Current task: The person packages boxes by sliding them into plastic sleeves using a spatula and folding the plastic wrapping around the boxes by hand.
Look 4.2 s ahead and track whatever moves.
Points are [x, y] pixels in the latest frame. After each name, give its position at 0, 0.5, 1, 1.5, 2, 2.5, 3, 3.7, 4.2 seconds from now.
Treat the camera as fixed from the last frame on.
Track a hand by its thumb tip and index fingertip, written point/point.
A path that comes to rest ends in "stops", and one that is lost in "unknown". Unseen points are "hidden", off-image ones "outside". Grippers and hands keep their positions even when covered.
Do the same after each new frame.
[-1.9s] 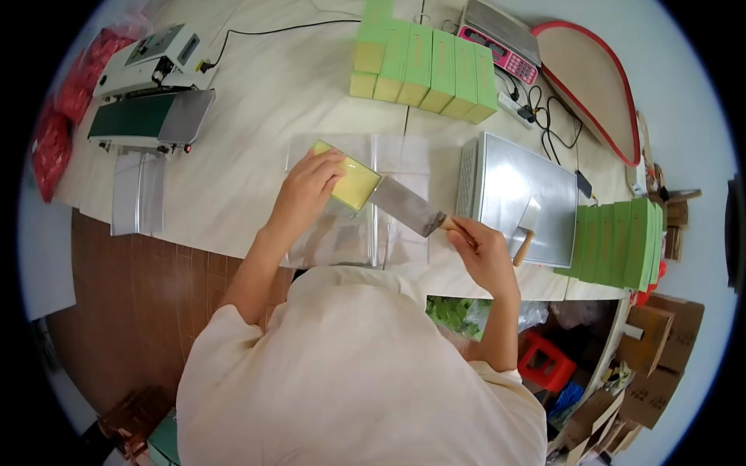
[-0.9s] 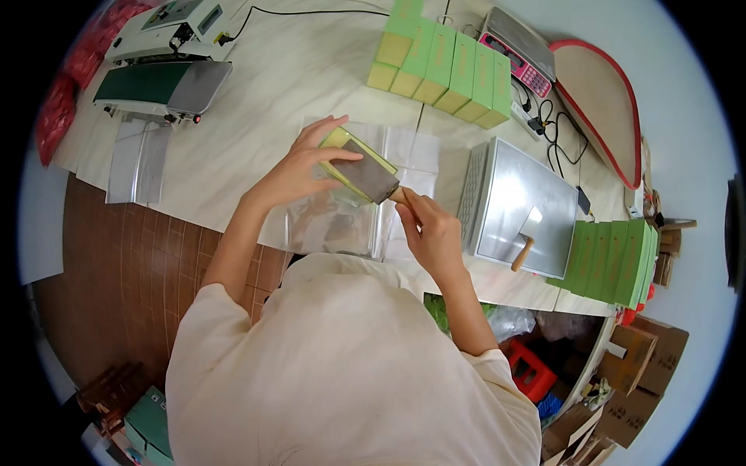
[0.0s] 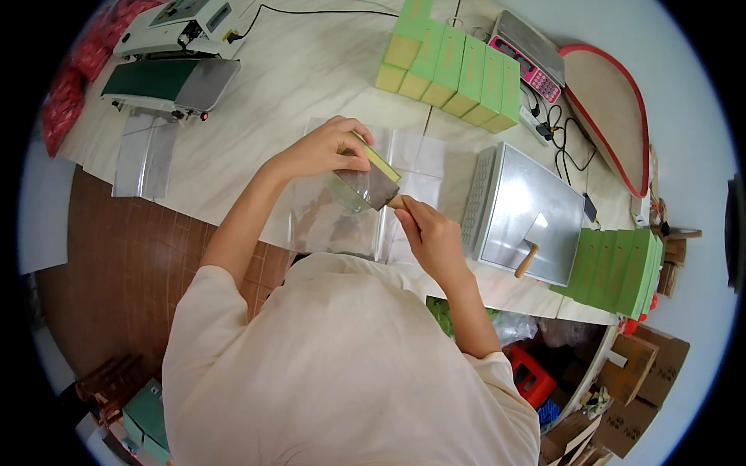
metal spatula with wooden handle: [380, 192] [416, 219] [372, 201] [389, 193] [412, 218] [388, 188] [374, 171] [379, 176] [415, 178]
left hand: [365, 168]/[362, 167] [368, 163]/[360, 159] [364, 134]/[366, 137] [307, 125]/[348, 121] [310, 113]/[342, 121] [311, 123]/[355, 131] [318, 123]/[357, 130] stops
right hand: [400, 211]/[403, 200] [446, 240]/[449, 229] [397, 221]/[402, 213] [412, 216]/[416, 205] [432, 242]/[436, 233] [411, 213]/[414, 203] [392, 192]/[397, 183] [396, 197]/[404, 195] [439, 203]/[438, 205]

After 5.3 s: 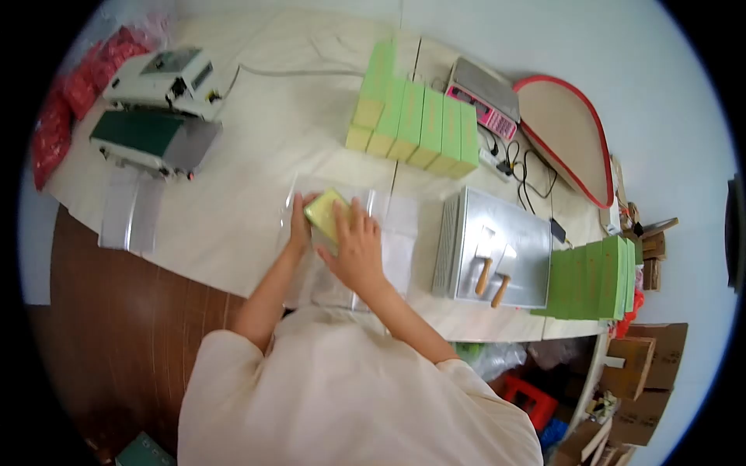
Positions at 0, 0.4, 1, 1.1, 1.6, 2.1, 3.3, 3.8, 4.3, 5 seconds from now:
green box with yellow ends in clear wrap: [328, 219] [353, 223] [350, 226] [346, 229] [350, 221] [358, 223] [367, 231] [358, 226] [360, 218] [360, 224]
metal spatula with wooden handle: [505, 270] [505, 270] [505, 270] [505, 270] [505, 270] [505, 270] [510, 271] [426, 263] [405, 253] [398, 248]
left hand: [296, 193]/[324, 193] [300, 239]/[326, 241] [322, 223]/[321, 207] [319, 224]/[313, 217] [328, 196]/[327, 181] [328, 182]/[322, 175] [374, 227]/[363, 231] [361, 225]/[353, 225] [365, 254]/[366, 241] [356, 223]/[352, 219]
right hand: [321, 246]/[339, 200] [336, 239]/[352, 199] [351, 263]/[369, 228] [352, 260]/[374, 227] [361, 213]/[381, 197] [444, 229]/[445, 228] [504, 282]/[506, 287] [447, 285]/[452, 276] [421, 274]/[423, 265] [415, 274]/[417, 257]

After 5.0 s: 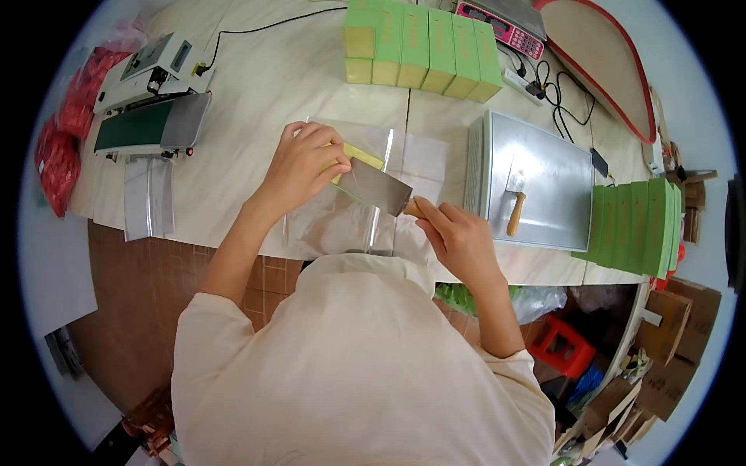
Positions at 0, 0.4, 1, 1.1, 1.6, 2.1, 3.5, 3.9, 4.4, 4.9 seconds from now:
green box with yellow ends in clear wrap: [350, 169] [352, 170] [348, 172] [348, 171] [351, 174] [345, 163] [381, 188] [352, 174] stops
metal spatula with wooden handle: [515, 192] [515, 192] [515, 192] [515, 192] [515, 192] [515, 192] [515, 192] [515, 192] [517, 189] [456, 201]
metal spatula with wooden handle: [390, 195] [415, 215] [389, 188] [388, 185] [389, 181] [470, 204] [540, 218] stops
left hand: [343, 168]/[339, 164] [346, 163]/[340, 162] [336, 158]/[332, 154] [329, 158]/[329, 150] [355, 158]/[354, 155] [310, 165]/[290, 110] [333, 173]/[340, 151] [307, 160]/[296, 140] [383, 192]/[366, 199] [369, 187]/[363, 184]
right hand: [421, 222]/[419, 201] [448, 237]/[449, 218] [423, 210]/[423, 194] [423, 207]/[422, 191] [419, 199]/[418, 189] [498, 217]/[494, 209] [375, 220]/[416, 186] [390, 207]/[411, 169] [514, 209]/[521, 212] [489, 221]/[492, 215]

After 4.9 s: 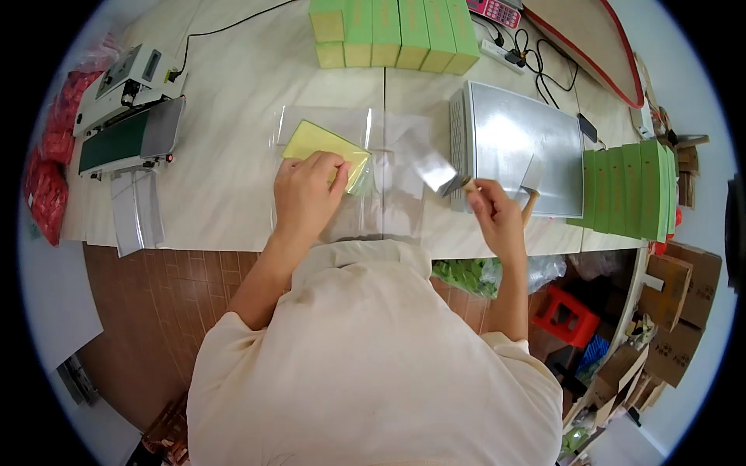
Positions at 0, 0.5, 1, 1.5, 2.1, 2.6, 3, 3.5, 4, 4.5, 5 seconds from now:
metal spatula with wooden handle: [438, 174] [400, 199] [382, 174] [406, 190] [370, 161] [346, 171] [343, 172] [380, 189] [339, 208] [347, 177] [370, 183]
left hand: [345, 167]/[339, 165] [332, 156]/[326, 154] [323, 160]/[325, 156] [318, 161]/[321, 159] [280, 168]/[288, 147] [305, 182]/[323, 147] [325, 168]/[324, 164] [327, 155]/[321, 154] [330, 154]/[320, 149] [269, 121]/[307, 114] [259, 125]/[304, 113]
right hand: [475, 191]/[479, 185] [430, 219]/[436, 206] [410, 190]/[416, 181] [438, 203]/[440, 191] [397, 184]/[400, 174] [373, 193]/[376, 179] [370, 185]/[373, 176] [415, 202]/[415, 191] [372, 219]/[377, 207] [377, 192]/[383, 183] [397, 204]/[403, 197]

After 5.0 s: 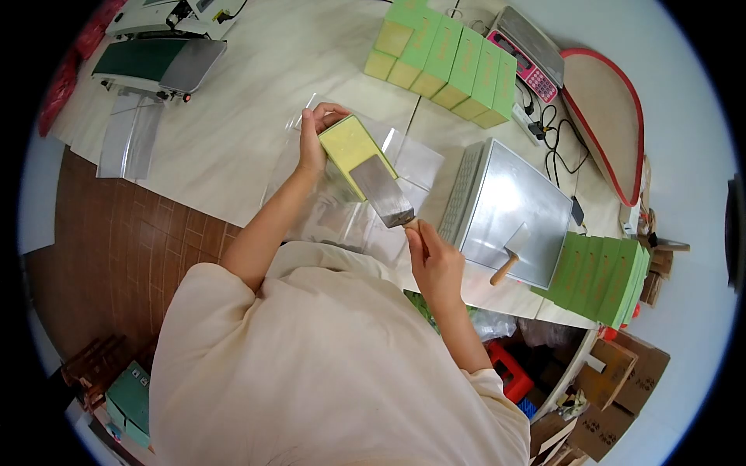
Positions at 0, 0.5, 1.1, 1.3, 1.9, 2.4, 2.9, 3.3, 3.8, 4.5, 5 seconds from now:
green box with yellow ends in clear wrap: [353, 158] [354, 157] [357, 159] [359, 160] [357, 160] [354, 153] [356, 151] [364, 147] [369, 142] [445, 27] [432, 30]
metal spatula with wooden handle: [392, 205] [403, 216] [369, 165] [372, 170] [372, 171] [370, 166] [501, 211] [503, 228] [500, 234] stops
left hand: [302, 106]/[345, 112] [301, 106]/[339, 116] [302, 106]/[339, 118] [303, 106]/[337, 119] [304, 107]/[333, 119] [304, 104]/[331, 115] [309, 104]/[336, 113] [328, 90]/[349, 97] [347, 92]/[356, 86] [304, 168]/[306, 148] [305, 167]/[307, 147]
right hand: [408, 232]/[415, 227] [417, 245]/[424, 241] [381, 187]/[394, 196] [386, 193]/[398, 202] [389, 196]/[401, 204] [388, 190]/[401, 196] [499, 227]/[489, 229] [492, 233]/[509, 236] [364, 177]/[384, 160] [444, 21]/[469, 21] [424, 120]/[436, 111]

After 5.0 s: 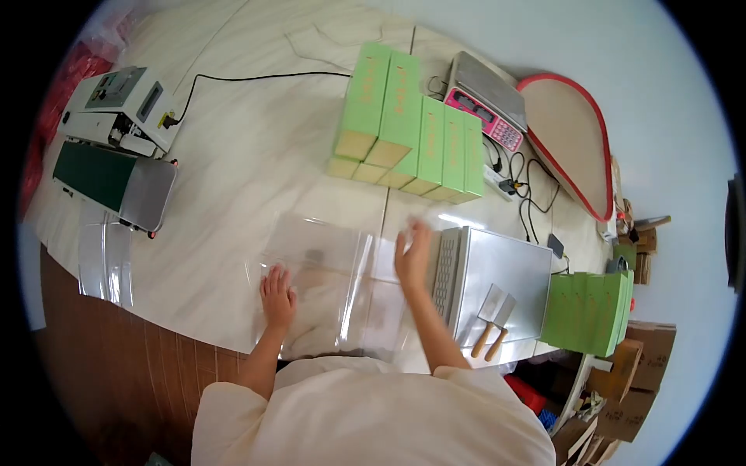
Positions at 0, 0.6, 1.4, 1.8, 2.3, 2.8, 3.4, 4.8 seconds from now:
green box with yellow ends: [611, 315] [611, 315] [614, 316] [611, 310] [527, 342] [397, 381] [384, 346] [390, 352]
left hand: [289, 291]/[286, 271] [287, 289]/[287, 271] [287, 286]/[285, 268] [310, 294]/[300, 275] [502, 356]/[500, 358] [397, 372]/[414, 357] [338, 329]/[321, 301] [278, 218]/[277, 216]
right hand: [401, 235]/[412, 222] [437, 320]/[444, 309] [593, 338]/[615, 334] [602, 335]/[616, 331] [532, 383]/[561, 387] [429, 387]/[441, 375] [375, 366]/[413, 339] [380, 363]/[421, 350]

